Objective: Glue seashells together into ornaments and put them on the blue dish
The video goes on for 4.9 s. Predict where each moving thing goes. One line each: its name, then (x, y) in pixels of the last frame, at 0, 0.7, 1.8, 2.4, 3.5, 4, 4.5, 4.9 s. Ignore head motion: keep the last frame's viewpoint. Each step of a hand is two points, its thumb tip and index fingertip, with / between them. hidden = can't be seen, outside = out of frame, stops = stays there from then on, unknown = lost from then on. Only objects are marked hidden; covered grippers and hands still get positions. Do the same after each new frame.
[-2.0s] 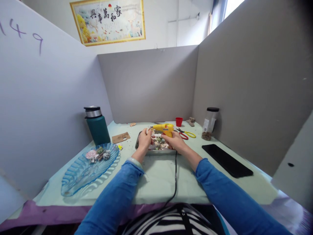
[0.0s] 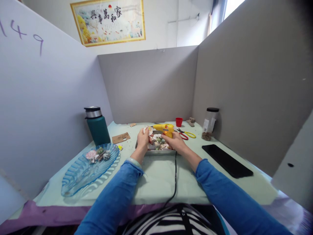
yellow hot glue gun: hidden (172, 125) (172, 125) (172, 125) (172, 125) (173, 125) (165, 129) (164, 130)
white seashell ornament: (148, 131) (158, 134) (160, 136) (160, 137) (159, 136) (153, 133) (151, 132) (149, 132)
left hand: (149, 129)/(149, 130) (161, 131)/(159, 134) (163, 133)/(162, 134) (163, 132)/(162, 136) (163, 133)/(162, 136) (155, 130)/(155, 132) unknown

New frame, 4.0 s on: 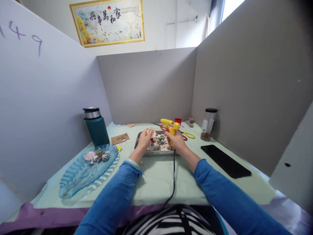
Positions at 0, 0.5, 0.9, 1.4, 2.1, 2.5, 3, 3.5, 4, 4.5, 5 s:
yellow hot glue gun: (172, 125) (164, 130) (163, 130) (164, 130) (165, 130) (164, 130) (163, 130) (164, 130) (165, 129) stops
right hand: (165, 132)/(165, 133) (160, 138)/(161, 139) (160, 138)/(161, 140) (161, 137)/(162, 139) (161, 137)/(161, 138) (161, 137)/(161, 138) (160, 137)/(162, 140) (161, 137)/(162, 139) (161, 137)/(162, 137) stops

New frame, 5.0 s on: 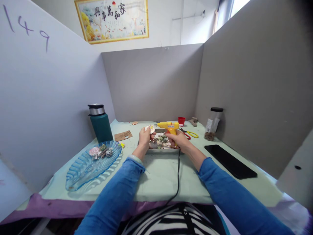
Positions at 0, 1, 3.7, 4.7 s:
left hand: (151, 127)/(151, 128) (154, 128)/(153, 130) (157, 131)/(156, 131) (156, 130)/(154, 130)

